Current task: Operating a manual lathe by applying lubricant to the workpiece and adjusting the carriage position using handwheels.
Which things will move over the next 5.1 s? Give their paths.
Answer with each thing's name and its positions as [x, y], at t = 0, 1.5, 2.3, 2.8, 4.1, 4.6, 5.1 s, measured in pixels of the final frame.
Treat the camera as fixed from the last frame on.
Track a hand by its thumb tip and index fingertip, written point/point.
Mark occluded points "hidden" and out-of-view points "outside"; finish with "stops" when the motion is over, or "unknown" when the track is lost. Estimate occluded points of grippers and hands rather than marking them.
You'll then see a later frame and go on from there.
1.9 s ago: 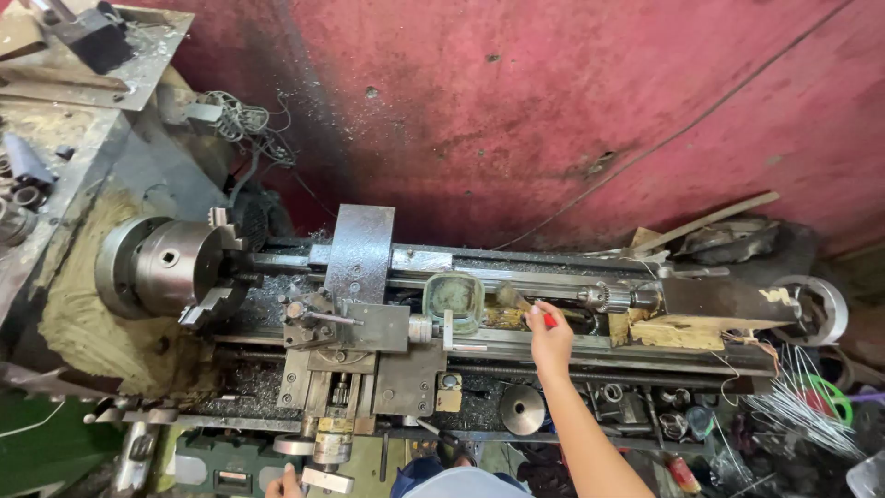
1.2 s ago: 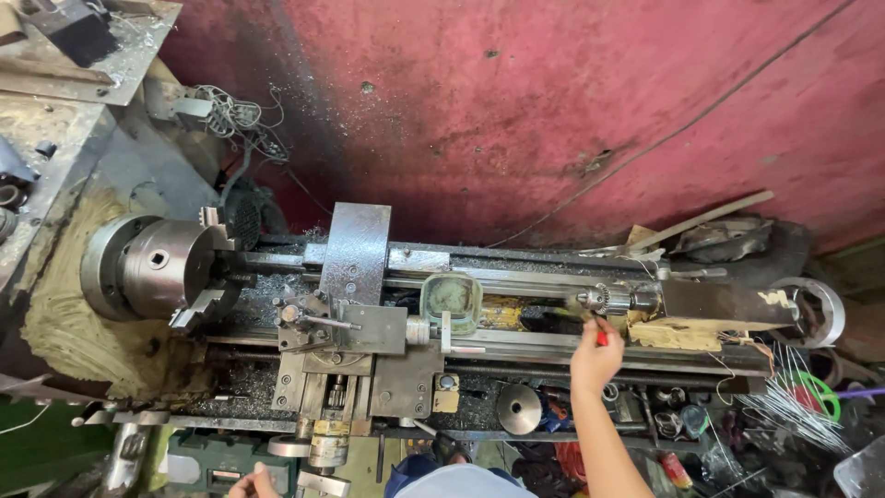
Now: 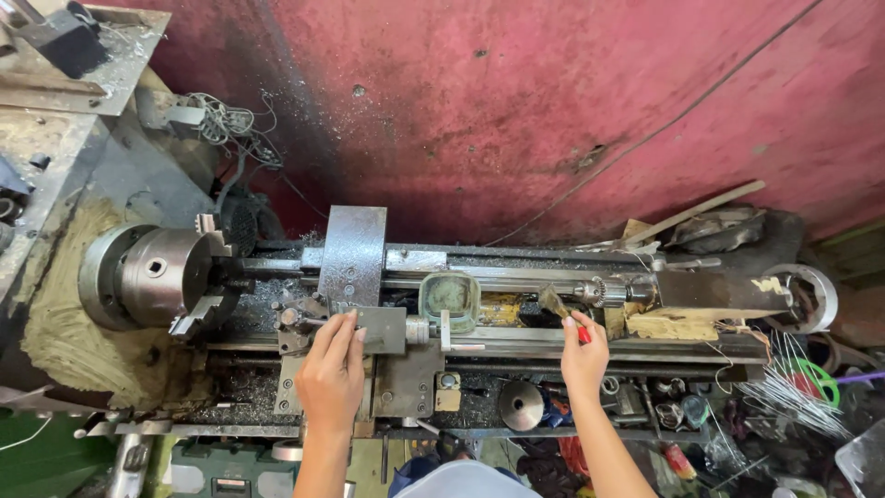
small brush with red-tipped wooden handle: [566, 315] [471, 243] [423, 252] [414, 252] [370, 266] [361, 255] [352, 254]
right hand: [571, 321]/[570, 315] [476, 239]/[475, 240] [429, 247]/[427, 248] [418, 247]/[419, 247] [372, 256]/[373, 257] [365, 249]/[366, 248] [354, 246]/[355, 247]

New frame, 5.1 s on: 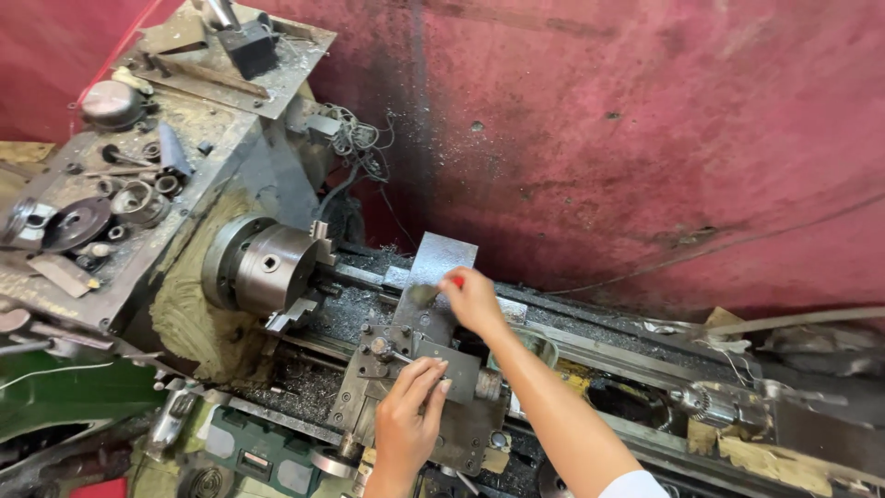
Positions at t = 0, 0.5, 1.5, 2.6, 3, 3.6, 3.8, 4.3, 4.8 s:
small brush with red-tipped wooden handle: [437, 289] [446, 273] [462, 312] [485, 333] [484, 331] [486, 336] [497, 310] [500, 292] [494, 274]
right hand: [441, 282]/[441, 283] [451, 268]/[452, 266] [467, 305]/[465, 307] [487, 330]/[484, 326] [491, 333]/[488, 327] [494, 341]/[491, 331] [502, 317]/[504, 306] [508, 298]/[506, 290] [499, 271]/[501, 264]

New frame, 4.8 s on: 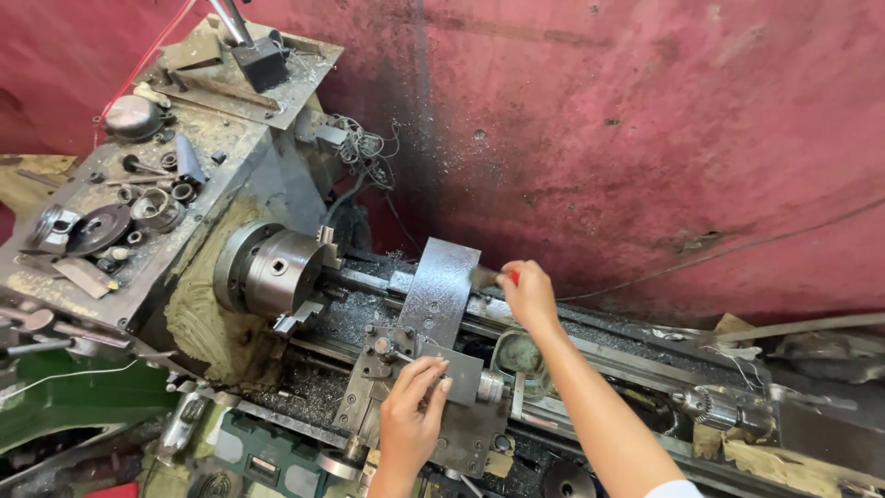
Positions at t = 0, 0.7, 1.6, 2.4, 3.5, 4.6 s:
small brush with red-tipped wooden handle: [496, 278] [495, 252] [494, 250] [462, 264] [457, 240] [468, 251]
right hand: [501, 276]/[503, 269] [504, 249]/[504, 245] [507, 248]/[506, 246] [469, 261]/[474, 256] [467, 236]/[471, 236] [484, 245]/[483, 246]

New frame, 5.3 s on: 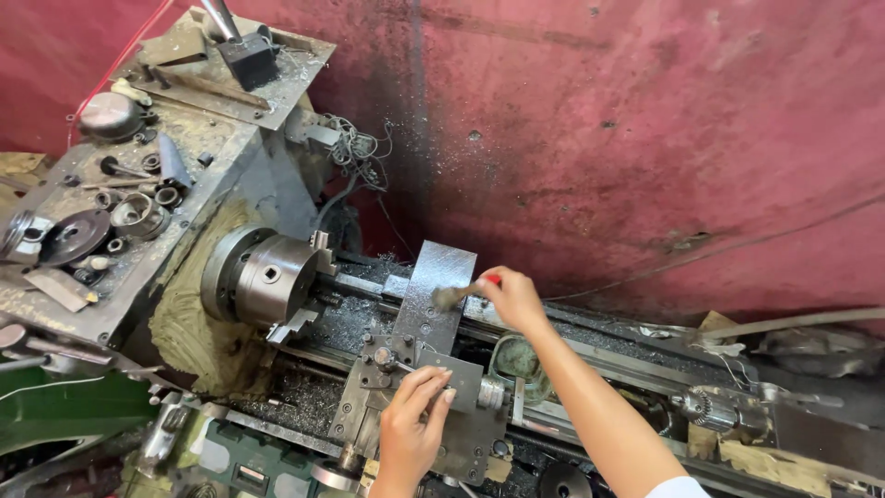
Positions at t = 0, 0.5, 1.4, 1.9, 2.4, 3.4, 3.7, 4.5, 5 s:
small brush with red-tipped wooden handle: [466, 290] [465, 315] [454, 320] [453, 305] [440, 327] [482, 307] [475, 332] [503, 304] [490, 317]
right hand: [480, 281]/[481, 280] [477, 307]/[478, 307] [463, 313]/[464, 310] [464, 301]/[468, 296] [448, 330]/[449, 322] [498, 299]/[498, 301] [487, 324]/[489, 319] [510, 301]/[514, 295] [498, 312]/[502, 311]

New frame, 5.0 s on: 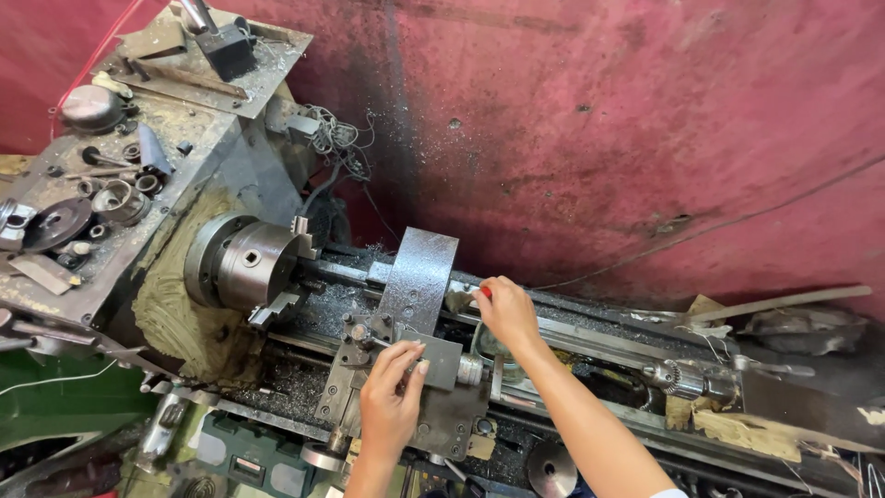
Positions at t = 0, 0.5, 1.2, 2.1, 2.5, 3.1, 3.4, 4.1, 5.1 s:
small brush with red-tipped wooden handle: [469, 297] [499, 287] [518, 284] [542, 291] [545, 297] [544, 297] [541, 302] [567, 309] [570, 332]
right hand: [476, 291]/[481, 291] [509, 281]/[514, 283] [529, 278]/[533, 279] [552, 287]/[558, 289] [558, 291]/[560, 297] [560, 293]/[560, 297] [556, 297]/[558, 301] [581, 306]/[580, 312] [589, 339]/[585, 338]

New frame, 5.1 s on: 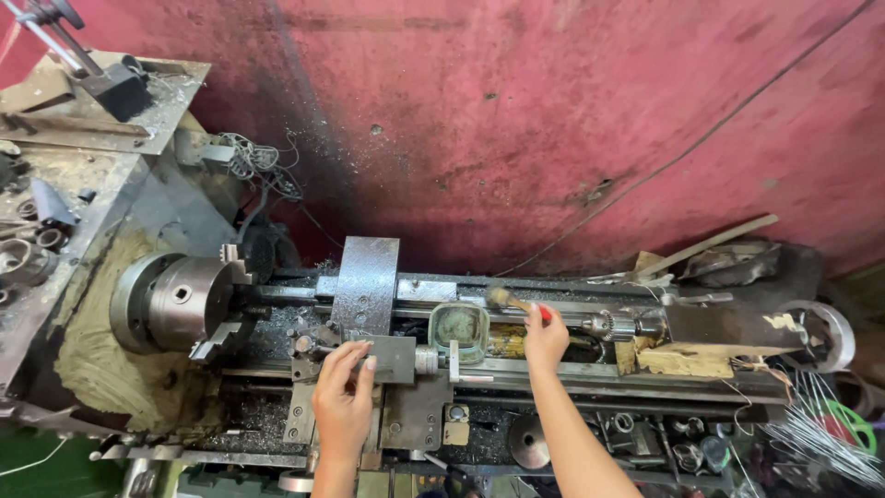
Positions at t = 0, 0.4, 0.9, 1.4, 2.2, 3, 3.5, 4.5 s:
small brush with red-tipped wooden handle: [519, 304] [522, 304] [549, 319] [591, 328] [585, 330] [548, 311] [542, 308] [592, 335]
right hand: [536, 306]/[533, 308] [538, 301]/[537, 306] [563, 326]/[561, 326] [606, 341]/[594, 340] [575, 336]/[581, 335] [569, 307]/[555, 328] [561, 302]/[559, 311] [590, 337]/[592, 346]

